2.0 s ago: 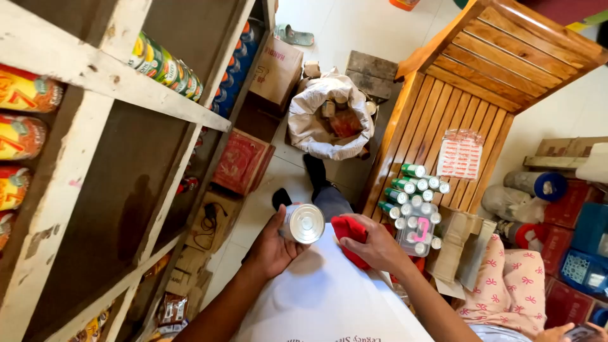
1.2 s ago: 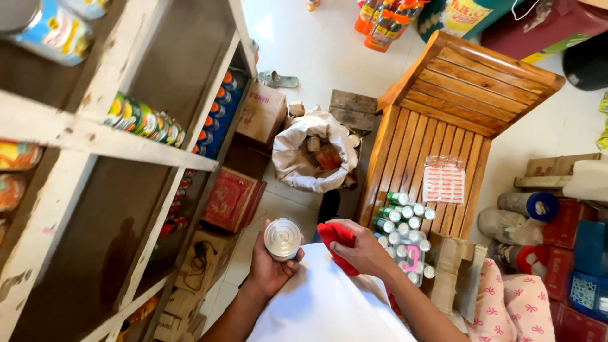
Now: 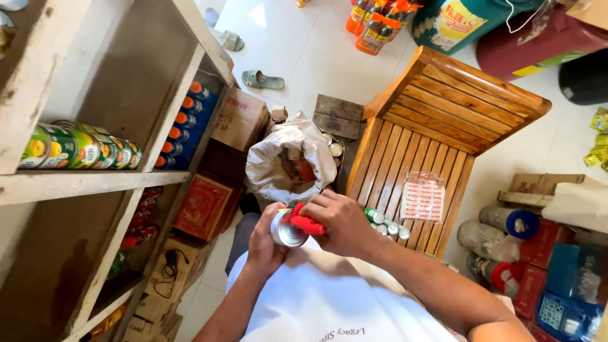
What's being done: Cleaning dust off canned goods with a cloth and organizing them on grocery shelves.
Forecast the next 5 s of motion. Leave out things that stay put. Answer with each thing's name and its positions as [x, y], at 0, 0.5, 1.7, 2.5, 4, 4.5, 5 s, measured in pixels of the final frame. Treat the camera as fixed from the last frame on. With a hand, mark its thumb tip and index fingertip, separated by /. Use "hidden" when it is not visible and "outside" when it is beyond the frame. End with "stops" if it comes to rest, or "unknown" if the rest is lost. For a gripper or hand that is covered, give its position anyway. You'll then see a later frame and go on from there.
blue Doreen milk can: [288, 227] [258, 202] [228, 177] [213, 166] [215, 184] stops
red cloth: [306, 222] [264, 203] [215, 178] [189, 192] [211, 192] [199, 201] [194, 209]
left hand: [274, 205]/[284, 206] [250, 174]/[261, 179] [215, 152]/[225, 156] [198, 147]/[212, 149] [199, 157]/[210, 158] [204, 158]/[217, 160] [205, 160]/[215, 161]
right hand: [305, 225]/[304, 218] [267, 205]/[263, 193] [216, 175]/[205, 162] [190, 192]/[178, 178] [212, 187]/[197, 175] [195, 199]/[185, 183] [196, 213]/[181, 199]

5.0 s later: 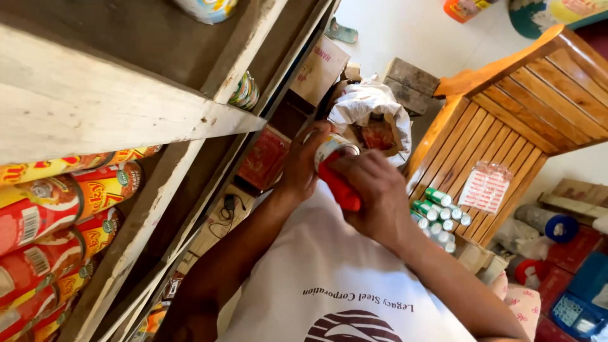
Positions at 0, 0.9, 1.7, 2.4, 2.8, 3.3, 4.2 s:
blue Doreen milk can: [333, 153] [333, 158] [350, 161] [356, 144] [355, 149] [366, 166] [357, 163]
red cloth: [339, 181] [388, 179] [391, 157] [375, 196] [396, 195] [388, 194] [373, 190]
left hand: [326, 129]/[331, 132] [327, 121]/[348, 127] [334, 125]/[365, 126] [334, 113]/[359, 117] [340, 116]/[355, 120] [360, 141]/[371, 147] [362, 137]/[368, 146]
right hand: [338, 185]/[328, 168] [394, 157]/[389, 146] [379, 171]/[398, 129] [365, 194]/[375, 177] [387, 195]/[399, 175] [375, 204]/[383, 180] [362, 185]/[367, 173]

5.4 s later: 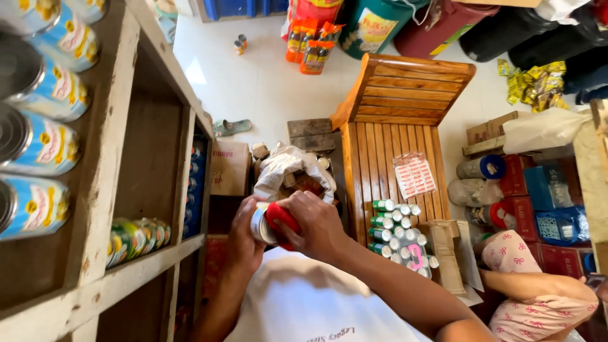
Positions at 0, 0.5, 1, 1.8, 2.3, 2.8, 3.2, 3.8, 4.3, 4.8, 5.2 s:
blue Doreen milk can: [265, 222] [268, 211] [272, 211] [263, 216] [274, 222] [265, 217] [268, 215] [272, 219] [272, 217] [278, 219] [263, 221]
red cloth: [282, 223] [280, 219] [283, 223] [304, 230] [289, 225] [308, 237] [308, 221] [300, 208] [302, 230] [298, 228] [297, 237]
left hand: [250, 200]/[261, 199] [253, 190]/[265, 186] [259, 190]/[270, 185] [245, 195]/[260, 187] [271, 196]/[277, 193] [256, 199]/[259, 190] [262, 199]/[264, 189] [259, 195]/[269, 192] [258, 195]/[268, 191] [274, 200]/[276, 195] [254, 198]/[262, 197]
right hand: [274, 221]/[276, 206] [273, 219]/[273, 204] [276, 228]/[271, 214] [293, 230]/[289, 212] [276, 224]/[271, 221] [293, 223]/[299, 214] [299, 209]/[300, 201] [289, 203]/[286, 205] [297, 216]/[290, 206] [288, 228]/[281, 218] [292, 227]/[285, 221]

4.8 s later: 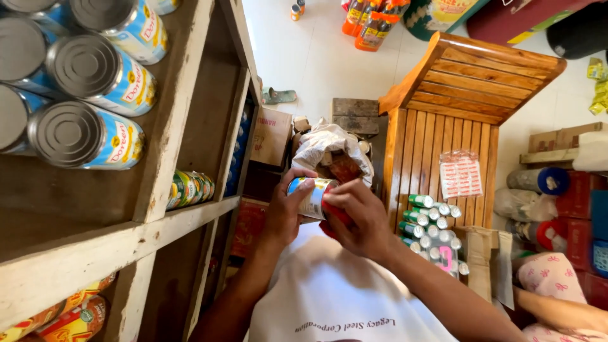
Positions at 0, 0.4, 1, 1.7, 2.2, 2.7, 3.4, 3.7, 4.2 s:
blue Doreen milk can: [313, 198] [300, 197] [308, 204] [331, 195] [343, 193] [381, 210] [396, 233] [375, 216] [369, 218]
red cloth: [336, 211] [334, 219] [341, 221] [353, 224] [358, 228] [396, 245] [423, 253] [407, 233] [396, 225]
left hand: [312, 178]/[313, 173] [294, 173]/[301, 174] [295, 178]/[312, 180] [318, 175]/[334, 172] [331, 170]/[347, 171] [383, 180]/[394, 189] [405, 205]/[415, 214] [379, 190]/[390, 201] [376, 195]/[383, 200]
right hand: [325, 209]/[320, 198] [329, 208]/[323, 202] [332, 211]/[334, 192] [350, 235]/[344, 211] [356, 233]/[352, 214] [393, 238]/[396, 223] [420, 242]/[427, 231] [394, 230]/[400, 214] [388, 224]/[390, 209]

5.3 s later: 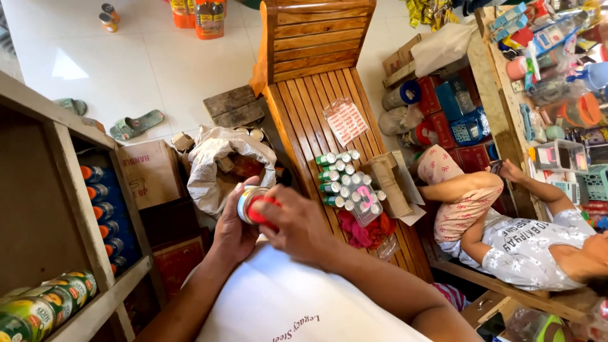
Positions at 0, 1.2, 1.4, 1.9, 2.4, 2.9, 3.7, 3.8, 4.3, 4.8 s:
blue Doreen milk can: [253, 204] [247, 203] [251, 205] [245, 204] [243, 212] [244, 211] [236, 208] stops
red cloth: [266, 210] [263, 223] [275, 209] [265, 204] [261, 208] [261, 206] [260, 214] [260, 212] [263, 202] [263, 198]
left hand: [239, 185]/[252, 178] [225, 186]/[247, 194] [236, 194]/[254, 192] [227, 193]/[248, 192] [225, 200]/[247, 201] [224, 198]/[246, 204] [218, 195]/[242, 197] [219, 195]/[242, 198] [220, 196]/[244, 202] [223, 196]/[244, 203]
right hand: [259, 225]/[253, 209] [258, 231]/[252, 221] [269, 218]/[263, 202] [264, 215]/[256, 200] [259, 217]/[251, 200] [259, 215]/[255, 197] [257, 219]/[253, 202] [257, 219]/[255, 201] [260, 211]/[259, 194] [261, 206]/[260, 189]

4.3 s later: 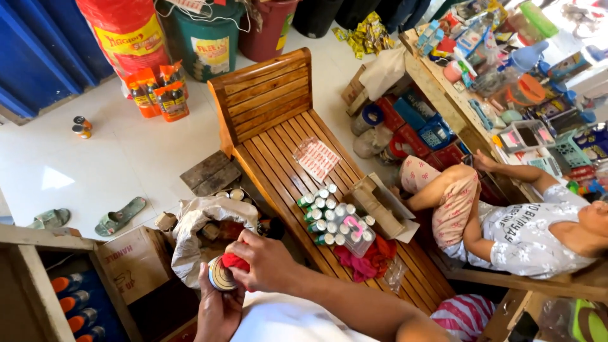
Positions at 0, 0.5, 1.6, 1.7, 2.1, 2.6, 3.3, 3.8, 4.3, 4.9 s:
blue Doreen milk can: [222, 273] [222, 271] [220, 274] [216, 269] [203, 275] [199, 274] [200, 270] [198, 269] [201, 267] [215, 267]
red cloth: [237, 261] [235, 257] [224, 260] [220, 267] [218, 264] [209, 276] [247, 257] [229, 270] [230, 268] [254, 248]
left hand: [201, 264]/[227, 264] [204, 264]/[227, 265] [200, 272]/[217, 269] [194, 266]/[215, 265] [187, 265]/[205, 266] [181, 267]/[203, 264] [167, 272]/[198, 266] [172, 264]/[189, 265] [173, 265]/[187, 266] [205, 265]/[208, 254]
right hand: [236, 271]/[231, 254] [235, 265]/[231, 249] [224, 272]/[215, 259] [216, 279]/[205, 265] [211, 269]/[204, 258] [208, 289]/[196, 277] [234, 248]/[232, 237] [222, 270]/[219, 265] [223, 269]/[218, 262] [246, 239]/[245, 227]

